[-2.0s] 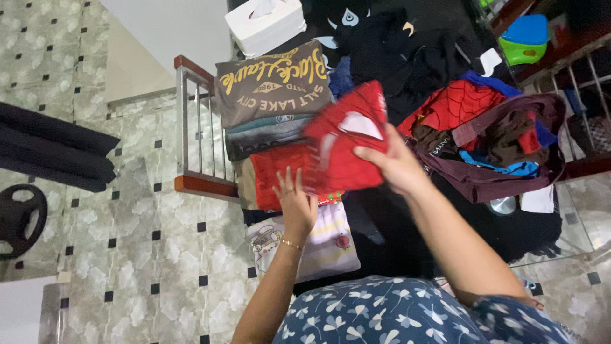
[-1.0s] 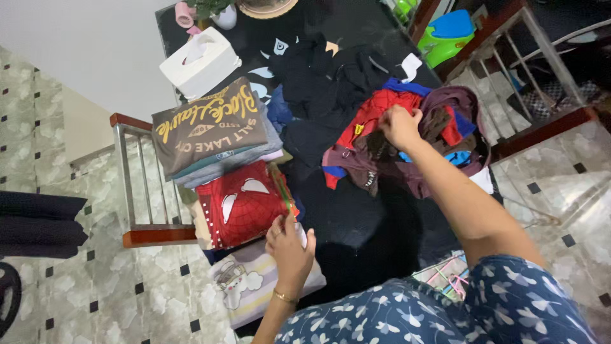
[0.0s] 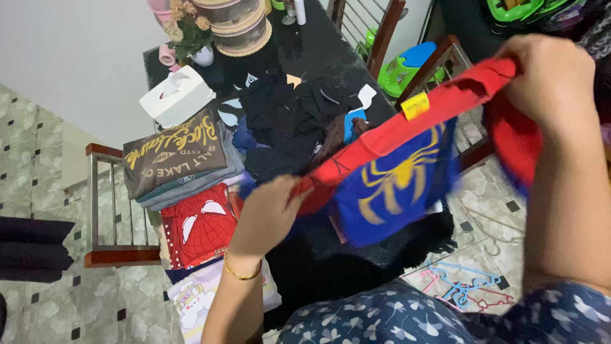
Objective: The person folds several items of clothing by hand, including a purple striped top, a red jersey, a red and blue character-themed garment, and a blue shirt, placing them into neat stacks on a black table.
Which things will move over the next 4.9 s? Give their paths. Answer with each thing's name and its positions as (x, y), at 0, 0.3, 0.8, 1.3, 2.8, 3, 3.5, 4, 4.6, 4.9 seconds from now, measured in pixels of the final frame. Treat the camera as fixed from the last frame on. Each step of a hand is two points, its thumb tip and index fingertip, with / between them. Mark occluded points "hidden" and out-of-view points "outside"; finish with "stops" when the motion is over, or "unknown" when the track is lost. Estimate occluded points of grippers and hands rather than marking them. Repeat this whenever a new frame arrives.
red and blue Spider-Man shirt: (391, 158) (378, 160) (345, 178) (335, 198) (349, 202) (349, 197) (348, 199) (344, 202) (341, 211) (329, 207)
left hand: (304, 194)/(299, 185) (302, 208)/(307, 215) (288, 237)/(299, 237) (245, 181)/(253, 185) (278, 207)/(288, 199) (294, 220)/(275, 210) (294, 209)/(279, 203) (274, 249)/(273, 251) (285, 266)/(274, 265) (313, 257)/(293, 234)
right hand: (487, 83)/(494, 67) (355, 105)/(349, 68) (371, 209)/(369, 191) (434, 143)/(422, 135) (411, 222)/(405, 222) (404, 226)/(403, 225) (406, 239)/(403, 223) (416, 236)/(410, 222) (411, 253)/(418, 236) (336, 181)/(337, 162)

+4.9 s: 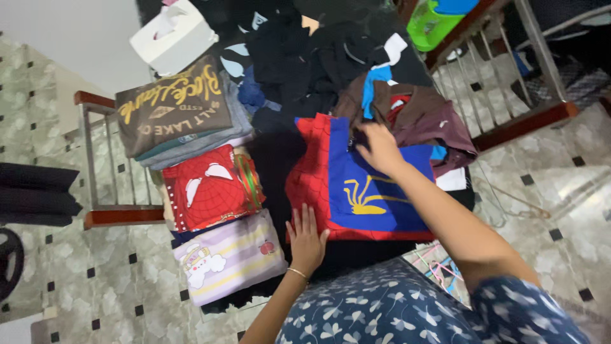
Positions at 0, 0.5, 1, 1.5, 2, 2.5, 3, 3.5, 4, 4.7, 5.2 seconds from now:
red and blue Spider-Man shirt: (355, 189) (356, 183) (363, 185) (368, 189) (364, 200) (355, 201) (354, 203) (363, 209) (361, 210) (359, 206) (363, 202)
left hand: (329, 228)/(308, 204) (303, 211)/(286, 190) (306, 226)/(305, 214) (314, 152)/(307, 147) (293, 194)/(293, 194) (305, 208)/(297, 199) (299, 202)/(294, 194) (299, 204)/(295, 196) (297, 207)/(297, 192) (301, 194)/(299, 188) (281, 174)/(271, 173)
right hand: (358, 148)/(360, 127) (355, 146)/(360, 141) (423, 215)/(415, 206) (419, 155)/(422, 143) (435, 203)/(432, 200) (334, 159)/(334, 140) (360, 173)/(367, 171) (360, 245)/(362, 230) (353, 248)/(355, 243) (403, 200)/(415, 190) (438, 173)/(444, 180)

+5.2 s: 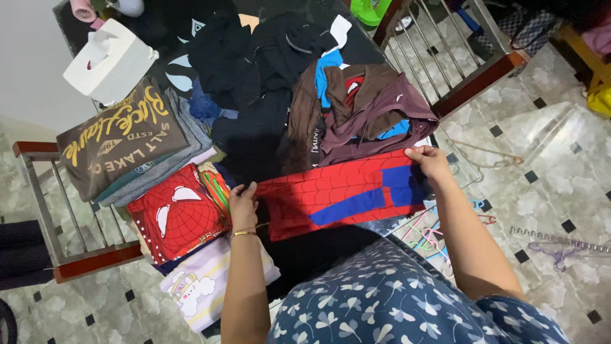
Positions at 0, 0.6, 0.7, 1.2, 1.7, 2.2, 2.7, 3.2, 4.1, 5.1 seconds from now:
red and blue Spider-Man shirt: (341, 194) (333, 192) (335, 191) (309, 192) (308, 196) (274, 199) (269, 212) (265, 223) (128, 231) (180, 232)
left hand: (255, 185)/(245, 185) (358, 212)/(352, 185) (360, 213)/(353, 186) (362, 240)/(362, 223) (356, 229)/(324, 199) (310, 216)/(297, 206) (288, 226)/(280, 235) (274, 218)/(276, 221) (193, 204)/(165, 190) (215, 198)/(187, 188)
right hand: (406, 151)/(413, 156) (388, 173)/(402, 171) (391, 170)/(390, 169) (325, 190)/(335, 162) (352, 194)/(357, 187) (272, 201)/(284, 181) (288, 193)/(291, 167) (287, 211)/(287, 202) (240, 180)/(244, 166) (332, 116)/(331, 106)

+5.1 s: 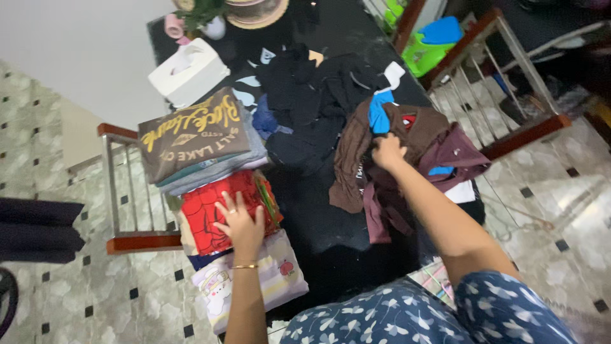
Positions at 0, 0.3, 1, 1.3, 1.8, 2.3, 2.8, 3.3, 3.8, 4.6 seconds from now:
bright blue T-shirt: (381, 112) (384, 108) (373, 155) (378, 164) (365, 146) (391, 116) (401, 154) (379, 169) (373, 160) (387, 173)
left hand: (260, 207)/(237, 193) (302, 189)/(286, 171) (365, 157)/(362, 148) (371, 141)/(378, 126) (350, 73)/(348, 65) (275, 102)/(278, 93) (358, 225)/(356, 225) (361, 251)/(370, 240) (282, 191)/(290, 190) (298, 251)/(291, 254)
right hand: (374, 150)/(375, 141) (402, 72)/(401, 64) (412, 174)/(411, 151) (396, 163)/(404, 146) (369, 211)/(371, 176) (545, 60)/(519, 64) (368, 105)/(362, 61) (413, 189)/(415, 170) (516, 152)/(515, 139) (516, 227)/(512, 216)

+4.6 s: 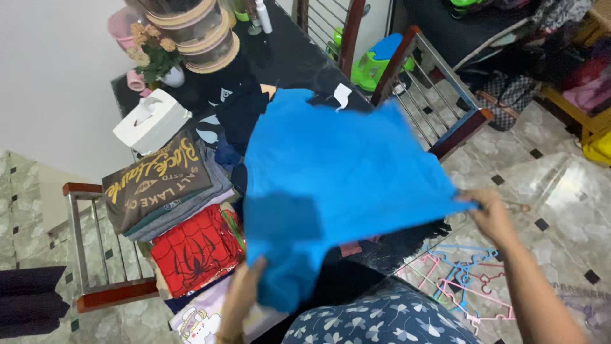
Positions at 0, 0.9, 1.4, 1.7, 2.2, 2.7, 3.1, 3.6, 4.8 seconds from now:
bright blue T-shirt: (339, 177) (336, 162) (353, 176) (353, 189) (348, 191) (354, 197) (357, 205) (357, 208) (313, 214)
left hand: (266, 266)/(262, 271) (276, 202)/(248, 204) (266, 227)/(261, 232) (274, 220)/(255, 223) (280, 135)/(259, 131) (271, 191)/(270, 193) (286, 207)/(270, 215) (268, 193)/(267, 201) (338, 250)/(322, 221)
right hand: (464, 208)/(458, 199) (421, 186)/(427, 184) (452, 200)/(452, 195) (447, 197)/(465, 199) (395, 149)/(395, 136) (439, 181)/(439, 175) (436, 188)/(454, 184) (432, 193)/(431, 193) (355, 213)/(374, 193)

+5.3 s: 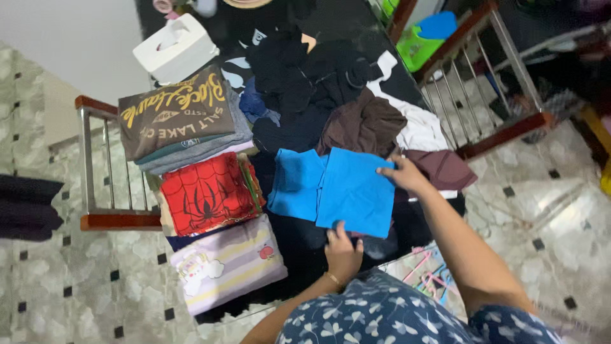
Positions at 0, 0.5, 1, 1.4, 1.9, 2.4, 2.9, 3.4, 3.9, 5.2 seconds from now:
red and blue Spider-Man shirt: (207, 194) (207, 194) (207, 194) (207, 194) (207, 194) (207, 194) (207, 194) (207, 194) (205, 188) (188, 185)
bright blue T-shirt: (334, 189) (322, 198) (334, 229) (334, 228) (309, 203) (305, 194) (306, 215) (308, 220) (309, 208) (309, 208)
left hand: (358, 239)/(344, 219) (353, 234)/(334, 228) (344, 298)/(336, 286) (343, 296)/(333, 282) (277, 219)/(273, 214) (293, 205)/(274, 219) (287, 224)/(278, 221) (258, 232)/(233, 224) (184, 217)/(183, 220) (164, 207)/(174, 211)
right hand: (377, 174)/(382, 169) (355, 175)/(358, 173) (387, 254)/(392, 253) (403, 264)/(387, 244) (340, 181)/(338, 174) (311, 176)/(327, 163) (322, 205)/(324, 191) (316, 203)/(341, 182) (228, 197)/(252, 183) (199, 184)/(206, 179)

